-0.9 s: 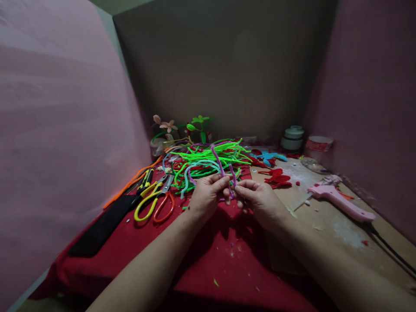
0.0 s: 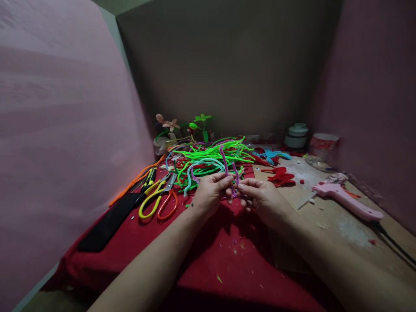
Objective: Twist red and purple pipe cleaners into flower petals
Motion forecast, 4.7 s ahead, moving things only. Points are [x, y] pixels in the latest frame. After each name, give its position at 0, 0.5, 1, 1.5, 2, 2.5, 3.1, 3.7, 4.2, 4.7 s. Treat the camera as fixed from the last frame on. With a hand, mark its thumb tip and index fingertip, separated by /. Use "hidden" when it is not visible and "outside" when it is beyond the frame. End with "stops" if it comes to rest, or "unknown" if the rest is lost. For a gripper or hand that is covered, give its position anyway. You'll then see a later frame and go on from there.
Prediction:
purple pipe cleaner: [234, 179] [232, 175] [233, 173] [226, 171] [226, 169] stops
left hand: [234, 177]/[236, 179] [236, 178]/[238, 182] [239, 184]/[241, 183] [234, 179]/[236, 177] [237, 180]/[236, 180] stops
right hand: [237, 186]/[237, 188] [236, 187]/[237, 189] [235, 187]/[239, 191] [237, 188]/[234, 190] [235, 189]/[236, 191] [234, 189]/[236, 196] [232, 191]/[233, 199] [235, 187]/[232, 195] [238, 186]/[230, 194] [238, 186]/[234, 190]

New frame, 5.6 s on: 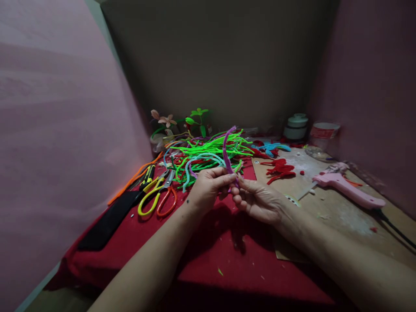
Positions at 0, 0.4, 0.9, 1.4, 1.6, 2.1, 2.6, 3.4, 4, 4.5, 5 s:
purple pipe cleaner: [226, 159] [228, 162] [231, 165] [226, 165] [227, 164] [225, 162] [240, 162] [246, 163] [248, 161] stops
left hand: [236, 176]/[236, 181] [237, 178]/[234, 184] [238, 177]/[236, 180] [234, 175]/[232, 176] [234, 175]/[232, 177] [232, 171]/[234, 174] [234, 171]/[236, 172] [243, 185]/[236, 186] [241, 183]/[234, 182] [242, 186]/[242, 187] [241, 184]/[240, 185]
right hand: [235, 180]/[234, 184] [231, 186]/[231, 190] [230, 191]/[236, 198] [235, 186]/[232, 183] [234, 185]/[232, 183] [234, 182]/[233, 184] [236, 180]/[235, 181] [240, 177]/[240, 177] [241, 175]/[239, 174] stops

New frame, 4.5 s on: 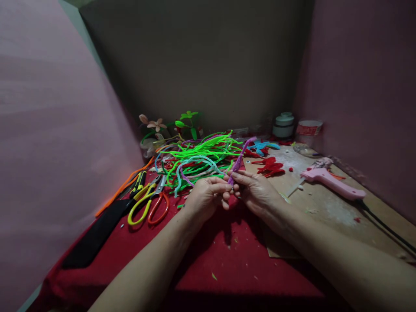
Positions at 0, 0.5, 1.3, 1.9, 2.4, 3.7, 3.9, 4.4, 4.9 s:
purple pipe cleaner: [238, 161] [237, 161] [238, 161] [238, 161] [236, 160] [224, 172] [223, 174] [220, 173] [222, 179]
left hand: [232, 188]/[232, 188] [231, 185]/[231, 187] [236, 185]/[235, 190] [231, 185]/[237, 191] [234, 187]/[233, 185] [226, 181]/[231, 179] [226, 186]/[230, 185] [224, 183]/[227, 183] [225, 186]/[232, 184]
right hand: [231, 175]/[229, 174] [231, 176]/[230, 175] [232, 174]/[233, 173] [231, 177]/[233, 174] [232, 173]/[229, 173] [226, 185]/[230, 188] [226, 191]/[227, 193] [226, 192]/[225, 193] [227, 191]/[229, 194]

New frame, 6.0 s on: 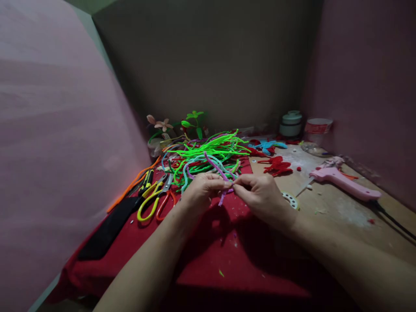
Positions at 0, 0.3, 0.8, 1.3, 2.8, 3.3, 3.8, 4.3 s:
purple pipe cleaner: [224, 178] [228, 180] [237, 187] [230, 181] [231, 187] [232, 191] stops
left hand: [230, 185]/[225, 190] [227, 177]/[230, 178] [233, 189]/[229, 191] [226, 181]/[223, 183] [231, 185]/[228, 188] [231, 180]/[227, 185] [229, 186]/[229, 190] [228, 186]/[226, 193]
right hand: [234, 186]/[233, 195] [234, 186]/[236, 191] [235, 192]/[236, 201] [233, 191]/[230, 195] [232, 191]/[233, 195] [230, 189]/[232, 193] [227, 196]/[234, 204] [229, 197]/[234, 206]

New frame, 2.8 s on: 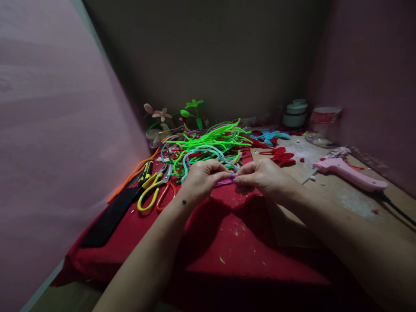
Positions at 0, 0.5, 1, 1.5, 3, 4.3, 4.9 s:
purple pipe cleaner: [233, 177] [233, 182] [234, 182] [233, 183] [239, 190] [241, 163] [245, 170]
left hand: [233, 175]/[230, 178] [233, 170]/[229, 175] [231, 176]/[230, 180] [230, 176]/[227, 183] [237, 176]/[232, 180] [240, 174]/[232, 179] [247, 178]/[242, 184]
right hand: [234, 181]/[234, 186] [232, 179]/[233, 183] [229, 187]/[235, 194] [230, 187]/[236, 196] [232, 187]/[236, 192] [236, 169]/[236, 171] [240, 166]/[244, 167]

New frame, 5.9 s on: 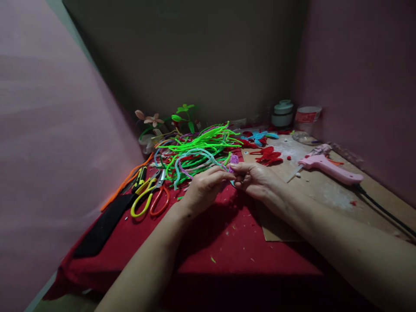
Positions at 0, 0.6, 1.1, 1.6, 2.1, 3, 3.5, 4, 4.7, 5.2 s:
purple pipe cleaner: [233, 163] [231, 163] [224, 170] [224, 170] [229, 170] [227, 174] [227, 173] [227, 170] [226, 173] [223, 169]
left hand: [227, 182]/[235, 180] [221, 171]/[228, 171] [212, 161]/[208, 154] [210, 166]/[210, 153] [223, 182]/[226, 183] [222, 183]/[222, 188] [222, 180]/[224, 184] [226, 181]/[224, 171] [229, 181]/[219, 184] [224, 180]/[223, 178]
right hand: [231, 167]/[232, 166] [229, 171]/[233, 170] [223, 173]/[226, 173] [224, 175]/[225, 173] [231, 178]/[234, 174] [226, 181]/[229, 178] [224, 180]/[227, 177] [224, 176]/[226, 172] [227, 182]/[222, 178] [223, 174]/[221, 175]

